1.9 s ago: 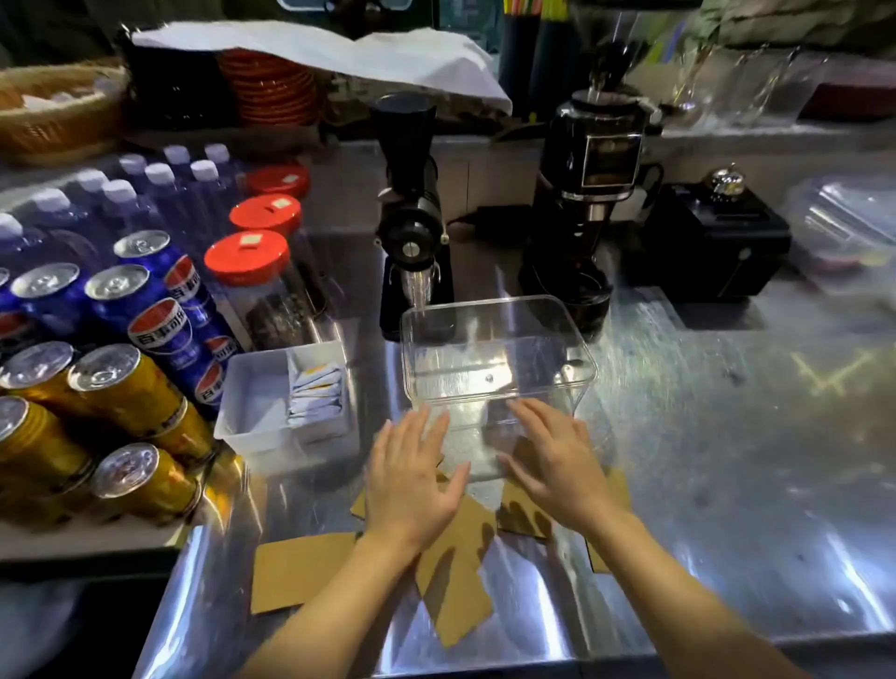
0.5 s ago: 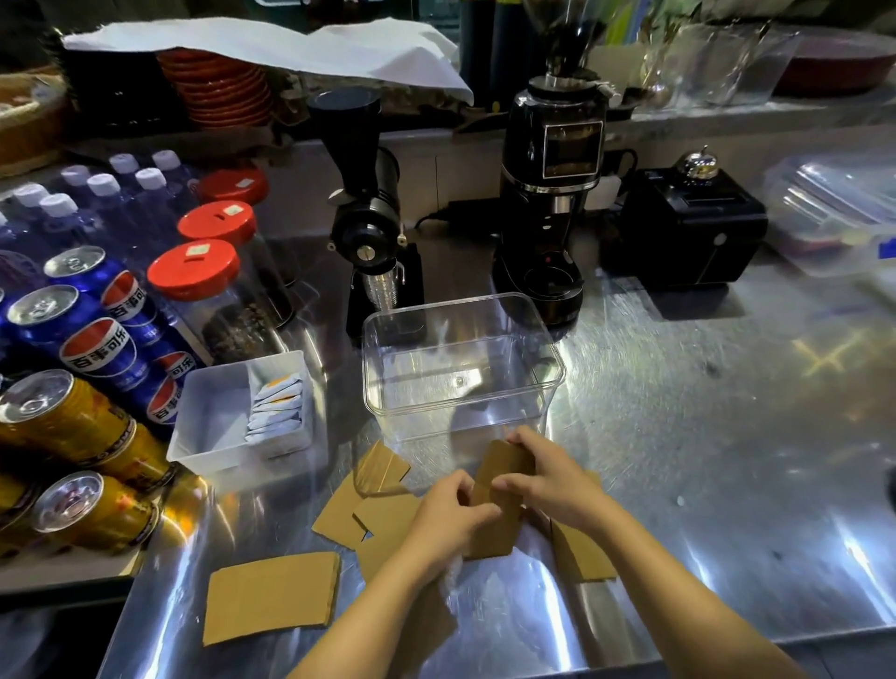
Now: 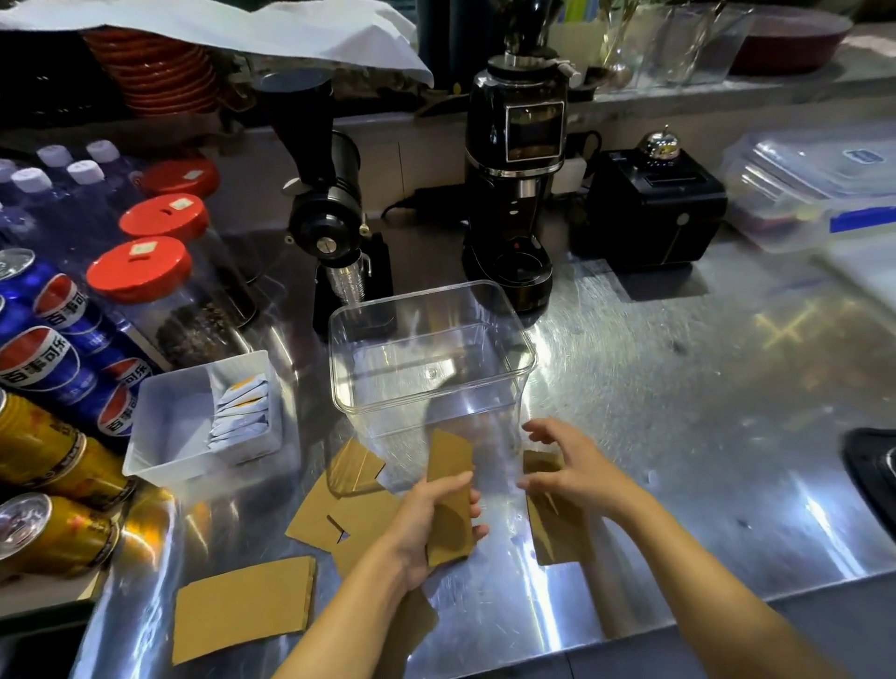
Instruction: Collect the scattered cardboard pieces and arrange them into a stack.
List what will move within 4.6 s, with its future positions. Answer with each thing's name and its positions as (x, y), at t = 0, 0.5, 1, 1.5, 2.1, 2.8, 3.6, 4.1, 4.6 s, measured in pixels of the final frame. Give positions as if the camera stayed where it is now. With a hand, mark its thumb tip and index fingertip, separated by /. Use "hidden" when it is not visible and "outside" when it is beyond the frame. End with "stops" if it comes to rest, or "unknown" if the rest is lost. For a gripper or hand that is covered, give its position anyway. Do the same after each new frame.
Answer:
brown cardboard sleeve: (449, 497) (451, 500) (439, 489) (398, 515) (255, 523) (283, 511) (368, 496) (340, 503) (262, 524)
brown cardboard sleeve: (552, 511) (557, 522) (524, 488) (395, 510) (242, 522) (276, 510) hidden hidden hidden
brown cardboard sleeve: (364, 529) (364, 529) (364, 529) (364, 529) (345, 530) (389, 480) (411, 467) (346, 494) (240, 528)
left hand: (480, 482)/(481, 483) (471, 468)/(488, 476) (455, 447)/(481, 467) (414, 486)/(445, 495) (269, 490)/(305, 466) (302, 476)/(321, 463) (393, 463)/(422, 459) (363, 477)/(394, 466) (267, 482)/(288, 457)
right hand: (514, 481)/(520, 426) (542, 528)/(553, 459) (516, 454)/(533, 423) (412, 455)/(425, 427) (352, 534)/(388, 476) (400, 449)/(409, 465) (466, 486)/(433, 484) (391, 506)/(391, 457) (360, 482)/(368, 462)

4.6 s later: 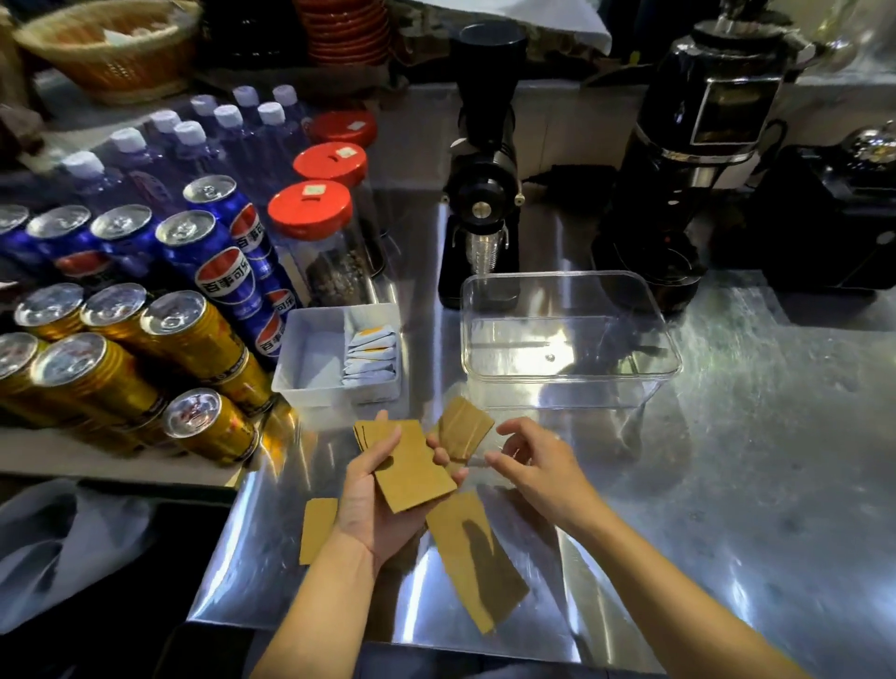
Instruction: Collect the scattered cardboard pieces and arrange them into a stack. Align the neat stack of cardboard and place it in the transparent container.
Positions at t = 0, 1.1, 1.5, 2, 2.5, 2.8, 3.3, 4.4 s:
brown cardboard sleeve: (406, 465) (376, 479) (463, 488) (379, 475) (378, 478) (431, 475) (514, 515) (557, 477)
brown cardboard sleeve: (410, 465) (379, 479) hidden hidden hidden hidden hidden hidden
brown cardboard sleeve: (459, 431) (462, 422) (468, 477) (368, 471) (370, 477) (429, 476) hidden hidden
brown cardboard sleeve: (476, 560) (476, 560) (476, 560) (480, 571) (491, 531) (537, 463) (514, 509) hidden
left hand: (413, 428)/(426, 409) (373, 434)/(389, 410) (464, 416)/(512, 435) (369, 425)/(395, 405) (365, 419)/(390, 420) (428, 411)/(447, 419) (558, 478)/(580, 484) (517, 443)/(534, 463)
right hand: (482, 450)/(490, 431) (501, 386)/(505, 384) (470, 425)/(472, 410) (447, 514)/(441, 469) (477, 503)/(483, 481) (540, 428)/(545, 410) (535, 465)/(537, 426) (590, 449)/(581, 459)

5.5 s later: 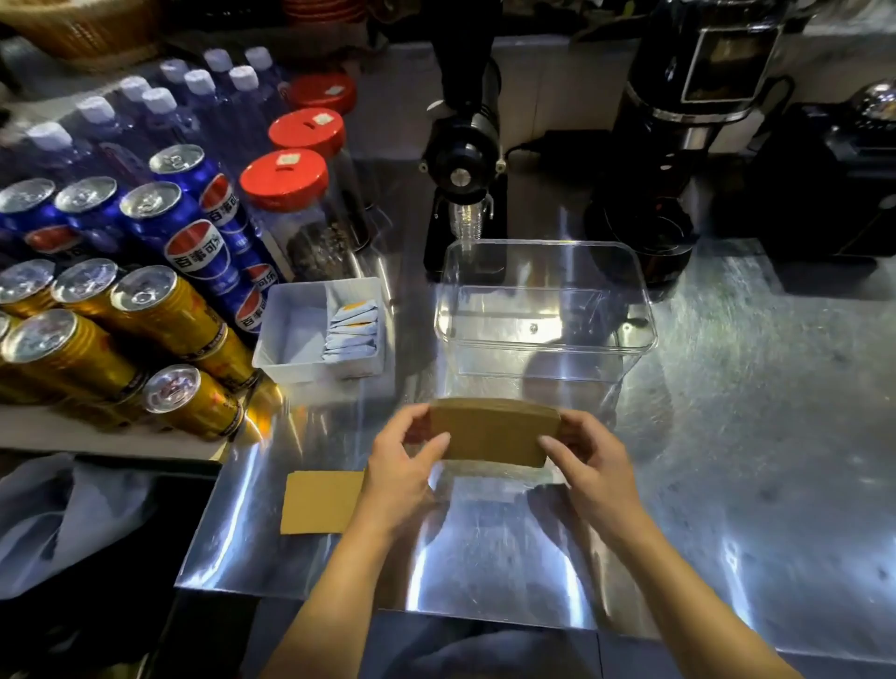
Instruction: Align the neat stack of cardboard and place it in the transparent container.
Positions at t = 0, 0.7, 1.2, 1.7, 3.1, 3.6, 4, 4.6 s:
brown cardboard sleeve: (493, 431) (344, 495) (373, 501) (551, 444) (548, 459) (560, 457) (555, 463) (565, 276)
left hand: (444, 434)/(443, 409) (297, 485)/(299, 476) (361, 513)/(355, 498) (529, 468)/(520, 426) (528, 491)/(518, 427) (521, 478)/(523, 435) (515, 476)/(519, 437) (516, 284)/(517, 246)
right hand: (537, 438)/(539, 419) (378, 496)/(392, 465) (399, 513)/(416, 500) (583, 473)/(601, 437) (599, 427)/(583, 447) (580, 489)/(613, 420) (597, 493)/(600, 452) (618, 301)/(622, 271)

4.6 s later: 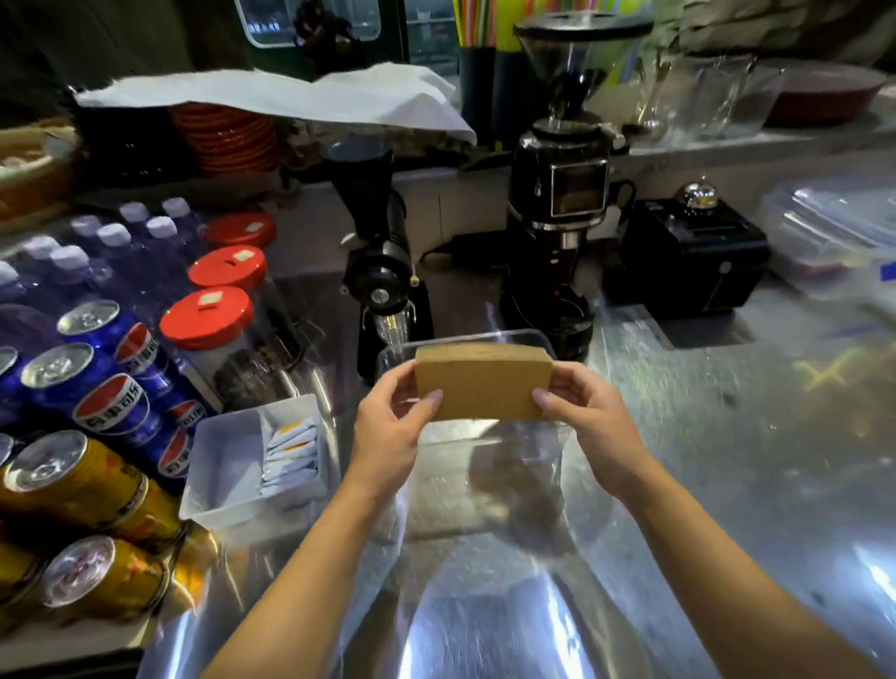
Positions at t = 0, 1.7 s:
brown cardboard sleeve: (483, 381) (459, 390)
left hand: (441, 394)/(435, 361) (432, 393)/(423, 387)
right hand: (533, 395)/(530, 369) (490, 381)/(492, 390)

